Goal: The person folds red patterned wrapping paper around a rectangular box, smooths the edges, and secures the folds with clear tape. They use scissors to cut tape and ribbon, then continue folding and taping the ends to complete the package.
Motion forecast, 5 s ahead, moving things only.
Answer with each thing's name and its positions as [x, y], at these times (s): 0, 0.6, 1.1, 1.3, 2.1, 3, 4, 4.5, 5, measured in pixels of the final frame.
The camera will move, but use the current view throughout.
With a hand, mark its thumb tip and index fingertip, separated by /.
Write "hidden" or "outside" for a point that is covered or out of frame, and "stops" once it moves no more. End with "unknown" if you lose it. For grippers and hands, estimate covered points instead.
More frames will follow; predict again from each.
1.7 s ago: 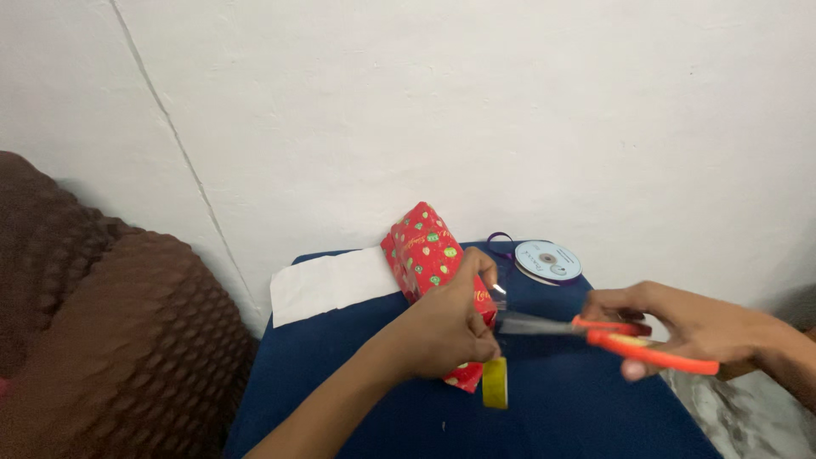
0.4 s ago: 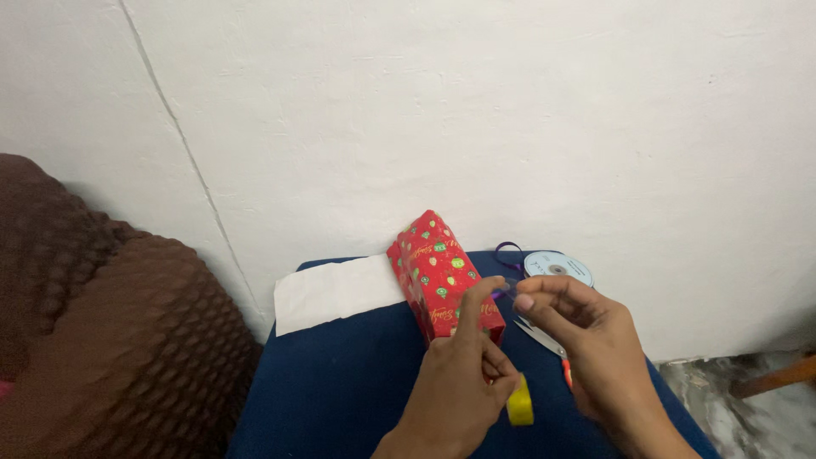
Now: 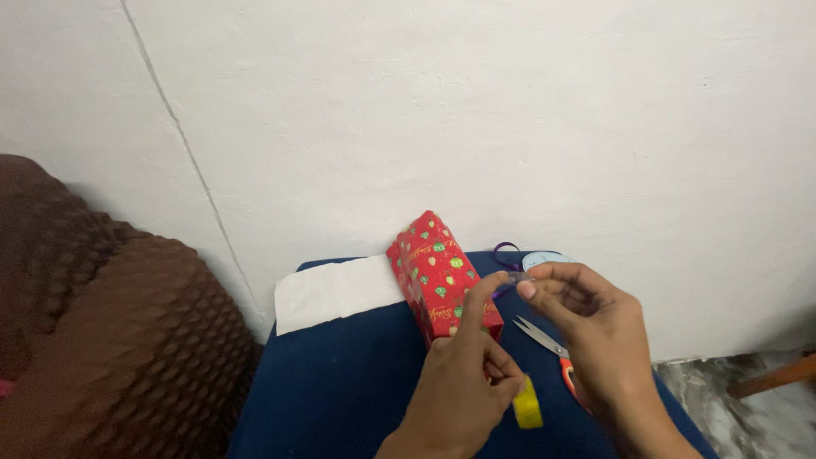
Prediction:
yellowish roll of clear tape: [525, 403] [382, 248] [402, 270] [408, 270] [406, 278] stops
left hand: [520, 383]/[501, 276] [440, 300]/[425, 272] [476, 357]/[446, 288] [473, 354]/[453, 291] [470, 356]/[455, 290] [476, 357]/[457, 290] [475, 360]/[461, 291] stops
right hand: [528, 289]/[532, 279] [531, 355]/[558, 350] [508, 366]/[527, 343] [490, 363]/[514, 343] [476, 358]/[498, 344] [484, 342]/[525, 299] [502, 336]/[516, 300] [511, 340]/[511, 330] [497, 343]/[493, 318]

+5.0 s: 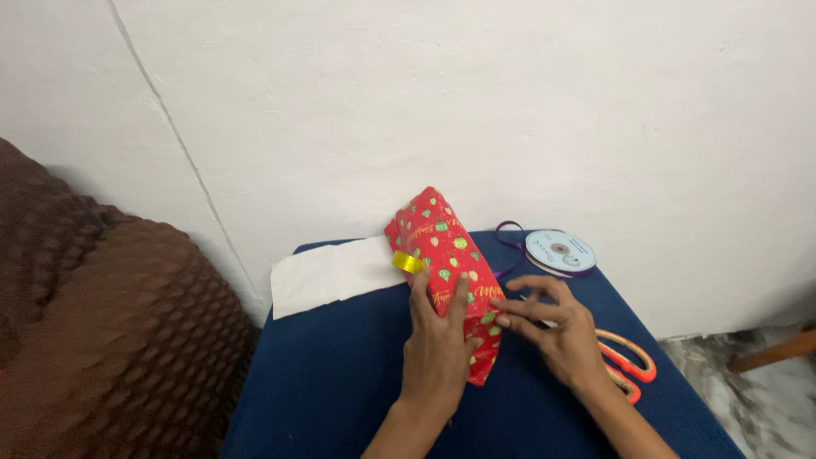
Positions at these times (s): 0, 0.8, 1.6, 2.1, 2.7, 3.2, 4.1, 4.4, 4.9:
orange-handled scissors: [589, 351] [589, 351] [589, 351] [600, 352] [617, 418] [614, 407] [627, 390] [622, 397] [606, 388]
yellowish roll of clear tape: [408, 263] [394, 358] [484, 399] [459, 384] [498, 452] [489, 427] [501, 376] [501, 408] [495, 399]
left hand: [477, 341]/[462, 276] [380, 324]/[383, 274] [463, 380]/[425, 265] [447, 374]/[412, 256] [493, 424]/[467, 266] [501, 421]/[459, 256] [492, 402]/[491, 372] [504, 382]/[521, 349] [498, 382]/[499, 331]
right hand: [500, 324]/[496, 299] [551, 296]/[543, 292] [487, 413]/[498, 410] [624, 375]/[634, 361] [677, 449]/[630, 400] [653, 443]/[617, 385] [684, 439]/[639, 388] [676, 438]/[623, 372] [662, 447]/[617, 364]

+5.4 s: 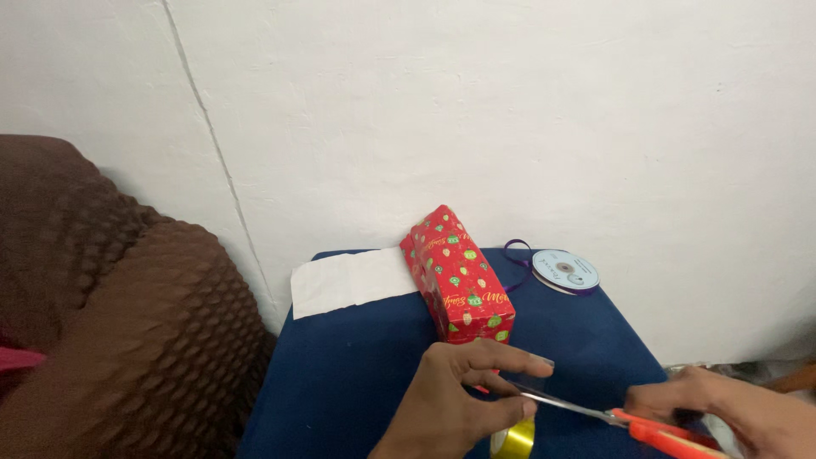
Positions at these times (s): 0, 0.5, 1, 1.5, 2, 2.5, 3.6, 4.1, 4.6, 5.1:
orange-handled scissors: [631, 425] [613, 422] [621, 410] [592, 377] [584, 373] stops
left hand: [529, 412]/[543, 370] [532, 412]/[541, 370] [508, 403]/[514, 347] [470, 382]/[454, 338] [492, 420]/[486, 362] [450, 359]/[417, 274] [454, 359]/[454, 288] [457, 373]/[456, 291] [455, 358]/[457, 292] [455, 362]/[456, 295]
right hand: [670, 450]/[640, 398] outside/[628, 446] [658, 441]/[637, 396] [578, 381]/[581, 361] [509, 415]/[505, 399] [510, 348]/[519, 341] [470, 360]/[485, 350] [466, 355]/[479, 344] [478, 348]/[539, 313] [485, 342]/[500, 300]

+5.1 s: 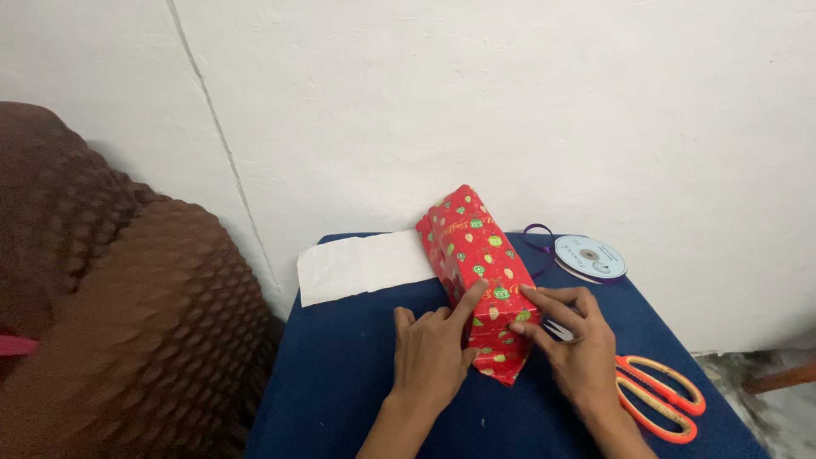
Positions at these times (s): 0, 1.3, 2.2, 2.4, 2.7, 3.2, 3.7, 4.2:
box in red patterned wrapping paper: [479, 277] [488, 273] [488, 273] [488, 273] [485, 277] [505, 287] [523, 276] [516, 282]
yellowish roll of clear tape: hidden [503, 359] [632, 281] [607, 308] [609, 311] stops
left hand: [476, 355]/[479, 282] [493, 334]/[459, 262] [448, 295]/[421, 260] [498, 347]/[457, 262] [489, 348]/[458, 267] [475, 356]/[467, 284] [461, 316]/[435, 258] [511, 345]/[438, 288]
right hand: [509, 334]/[527, 287] [505, 364]/[505, 322] [610, 273]/[608, 270] [590, 311]/[590, 302] [585, 319]/[592, 284] [508, 336]/[539, 270] [548, 322]/[553, 280] [523, 324]/[550, 270]

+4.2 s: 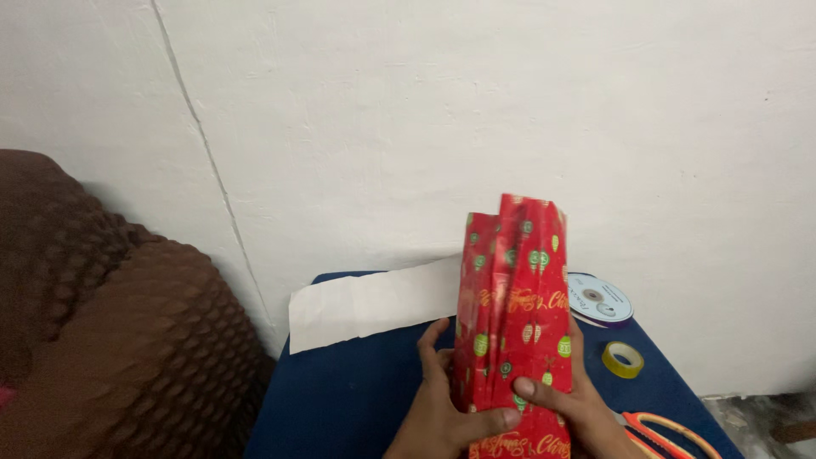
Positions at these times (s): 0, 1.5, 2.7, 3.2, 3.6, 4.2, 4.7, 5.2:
box in red patterned wrapping paper: [514, 334] [481, 344] [509, 343] stops
left hand: [510, 400]/[438, 330] [455, 345]/[432, 326] [505, 413]/[526, 382] [519, 396]/[517, 381] [519, 382]/[516, 374] [504, 422]/[505, 353] [476, 401]/[508, 368] [516, 456]/[521, 382]
right hand: [526, 373]/[556, 311] [522, 349]/[502, 330] [537, 413]/[529, 375] [532, 408]/[537, 393] [531, 398]/[535, 399] [532, 414]/[528, 386] [532, 407]/[522, 391] [536, 412]/[521, 383]

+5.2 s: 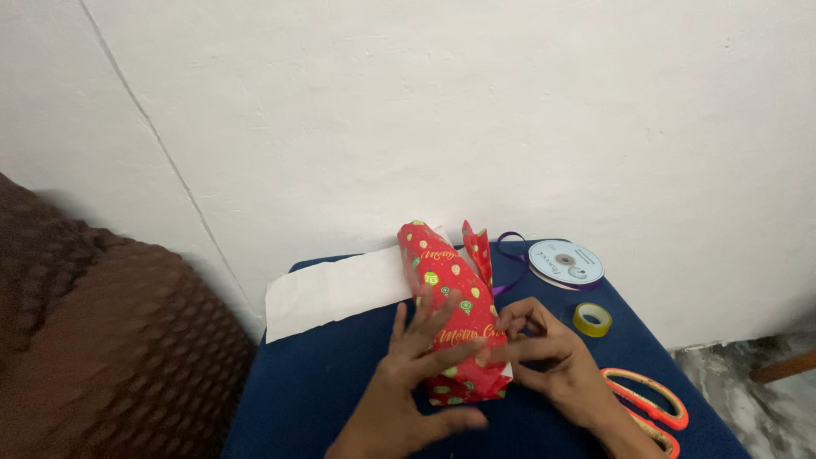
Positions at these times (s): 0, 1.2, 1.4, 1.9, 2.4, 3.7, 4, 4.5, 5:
left hand: [476, 423]/[478, 352] [494, 389]/[490, 370] [491, 387]/[488, 364] [486, 389]/[500, 368] [461, 377]/[485, 355] [486, 394]/[478, 367] [478, 391]/[490, 358] [495, 400]/[489, 383] [476, 391]/[475, 374]
right hand: [500, 378]/[483, 353] [508, 382]/[514, 370] [510, 371]/[522, 350] [497, 369]/[509, 354] [500, 355]/[514, 342] [501, 373]/[500, 357] [507, 369]/[500, 348] [510, 379]/[494, 363] [502, 367]/[491, 351]

